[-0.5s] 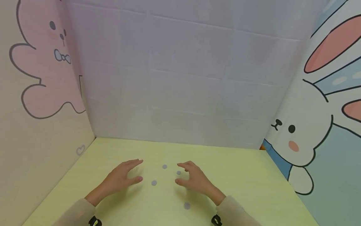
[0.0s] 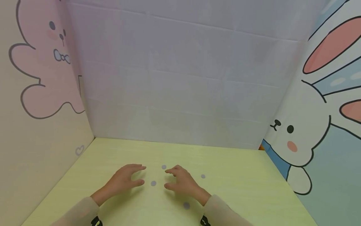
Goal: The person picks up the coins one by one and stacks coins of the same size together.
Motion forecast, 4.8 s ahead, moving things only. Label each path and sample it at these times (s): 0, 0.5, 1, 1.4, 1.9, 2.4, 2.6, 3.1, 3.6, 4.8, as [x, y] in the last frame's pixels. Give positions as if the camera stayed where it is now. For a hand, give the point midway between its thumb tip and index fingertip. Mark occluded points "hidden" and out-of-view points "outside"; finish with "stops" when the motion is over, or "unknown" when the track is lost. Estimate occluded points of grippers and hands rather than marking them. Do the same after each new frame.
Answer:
medium silver coin: [153, 183] [153, 183] [153, 183] [153, 183] [153, 184] [153, 185] [153, 186] [151, 187] [147, 190] [138, 193]
left hand: [144, 175] [146, 180] [149, 183] [150, 184] [150, 185] [150, 186] [150, 187] [149, 188] [145, 189] [136, 193]
right hand: [164, 179] [158, 183] [157, 184] [155, 184] [154, 184] [153, 185] [153, 186] [151, 187] [148, 189] [138, 193]

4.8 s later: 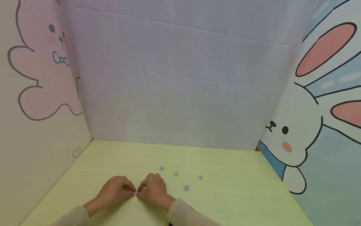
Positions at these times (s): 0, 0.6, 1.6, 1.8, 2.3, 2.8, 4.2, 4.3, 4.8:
medium silver coin: [162, 168] [162, 168] [162, 168] [162, 168] [162, 168] [162, 169] [162, 176] [161, 177] [156, 182]
right hand: [136, 194] [135, 195] [159, 170] [161, 168] [162, 169] [161, 169] [161, 177] [160, 177] [155, 183]

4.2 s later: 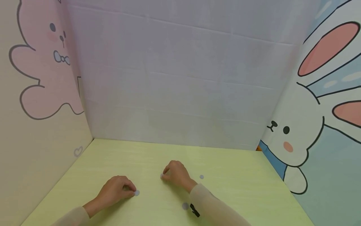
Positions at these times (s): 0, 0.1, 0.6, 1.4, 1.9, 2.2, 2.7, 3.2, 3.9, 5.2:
medium silver coin: [162, 176] [162, 176] [157, 182] [145, 189] [139, 191] [137, 192] stops
right hand: [162, 176] [161, 177] [156, 182] [144, 189] [139, 191] [138, 191] stops

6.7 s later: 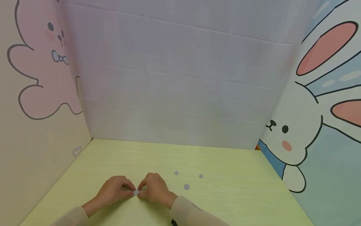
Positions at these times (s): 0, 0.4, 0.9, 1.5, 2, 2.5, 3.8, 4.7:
large silver coin: hidden hidden [185, 205] [185, 205] [185, 205] [185, 205] [179, 200] [172, 196]
right hand: [137, 193] [145, 187] [164, 181] [184, 190] [185, 202] [185, 206] [179, 202] [171, 197]

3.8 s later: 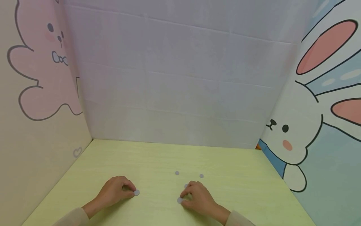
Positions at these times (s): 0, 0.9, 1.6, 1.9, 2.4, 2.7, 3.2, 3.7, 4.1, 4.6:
large silver coin: [180, 200] [172, 196] [168, 193] stops
left hand: [134, 194] [134, 194] [134, 194] [134, 194] [135, 194] [134, 193] [138, 190] [150, 190] [157, 193] [161, 195]
right hand: [179, 202] [172, 197] [167, 194] stops

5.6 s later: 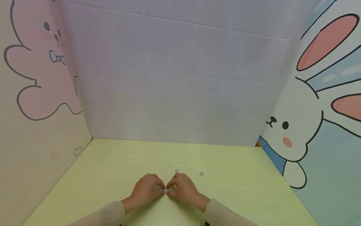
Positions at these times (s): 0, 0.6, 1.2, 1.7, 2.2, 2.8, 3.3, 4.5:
large silver coin: hidden hidden [187, 184] [187, 184] [187, 184] [186, 183] [186, 184] [179, 187]
right hand: [166, 191] [170, 189] [187, 184] [187, 184] [186, 184] [186, 184] [185, 184] [178, 187]

